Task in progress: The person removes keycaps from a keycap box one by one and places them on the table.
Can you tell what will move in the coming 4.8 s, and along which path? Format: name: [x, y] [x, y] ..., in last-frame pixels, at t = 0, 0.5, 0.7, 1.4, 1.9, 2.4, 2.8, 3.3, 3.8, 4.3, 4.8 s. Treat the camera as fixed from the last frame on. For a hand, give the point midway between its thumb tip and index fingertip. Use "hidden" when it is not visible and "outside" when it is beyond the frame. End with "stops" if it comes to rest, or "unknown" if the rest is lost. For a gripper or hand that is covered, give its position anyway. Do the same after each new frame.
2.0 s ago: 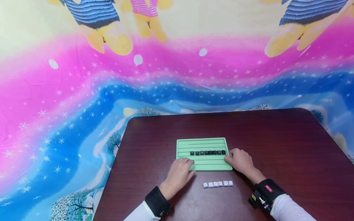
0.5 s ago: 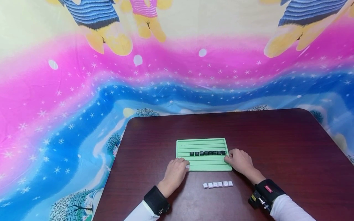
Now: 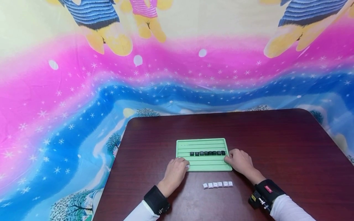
white keycap: [188, 166] [189, 166] [190, 167] [193, 172] [194, 173] [195, 177] [196, 179] [198, 184] [199, 186] stops
left hand: [190, 167] [192, 167] [193, 168] [195, 171] [197, 174] [197, 177] [198, 181] [201, 185] [202, 188] stops

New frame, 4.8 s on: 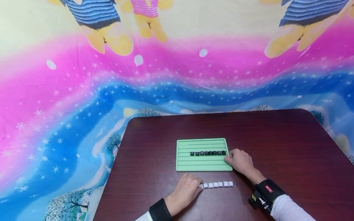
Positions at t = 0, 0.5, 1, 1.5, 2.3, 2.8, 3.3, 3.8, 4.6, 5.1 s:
left hand: [204, 188] [204, 186] [204, 183] [205, 179] [209, 169] [210, 166] [213, 162] [214, 158] [219, 156] [223, 155]

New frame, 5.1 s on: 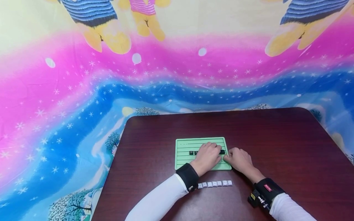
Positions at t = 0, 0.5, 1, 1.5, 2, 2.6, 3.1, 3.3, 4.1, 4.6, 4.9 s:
black keycap: [222, 152] [222, 152] [224, 152] [225, 152] [227, 153] [227, 152] [227, 152] [228, 154] [226, 157] [226, 161] [226, 162]
left hand: [222, 154] [225, 153] [226, 152] [226, 153] [226, 151] [227, 151] [227, 151] [228, 152] [228, 157] [227, 161] [229, 162]

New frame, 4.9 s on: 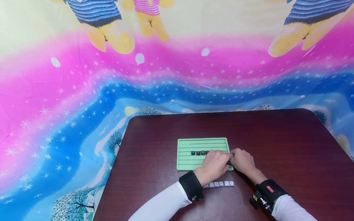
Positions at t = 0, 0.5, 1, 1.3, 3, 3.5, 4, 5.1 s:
black keycap: [228, 163] [229, 166] [230, 172] [232, 179] hidden hidden [232, 196] [232, 196]
left hand: [231, 163] [232, 167] [232, 174] [233, 181] [235, 198] unknown

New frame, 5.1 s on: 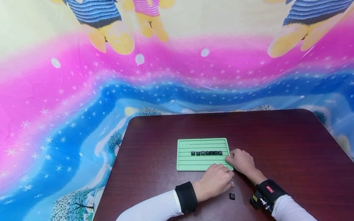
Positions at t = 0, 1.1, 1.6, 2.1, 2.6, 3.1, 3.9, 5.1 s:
left hand: [234, 181] [231, 165] [228, 162] [224, 157] [223, 154] stops

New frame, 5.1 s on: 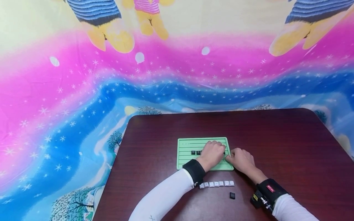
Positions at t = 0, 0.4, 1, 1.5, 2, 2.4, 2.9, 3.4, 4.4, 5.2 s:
black keycap: [224, 152] [223, 154] [224, 155] [225, 159] [224, 162] [224, 164] [224, 166] [224, 169] [225, 177] [228, 190]
left hand: [225, 152] [223, 153] [224, 154] [226, 159] [225, 162] [225, 164] [226, 165] [224, 170] [226, 179] [228, 191]

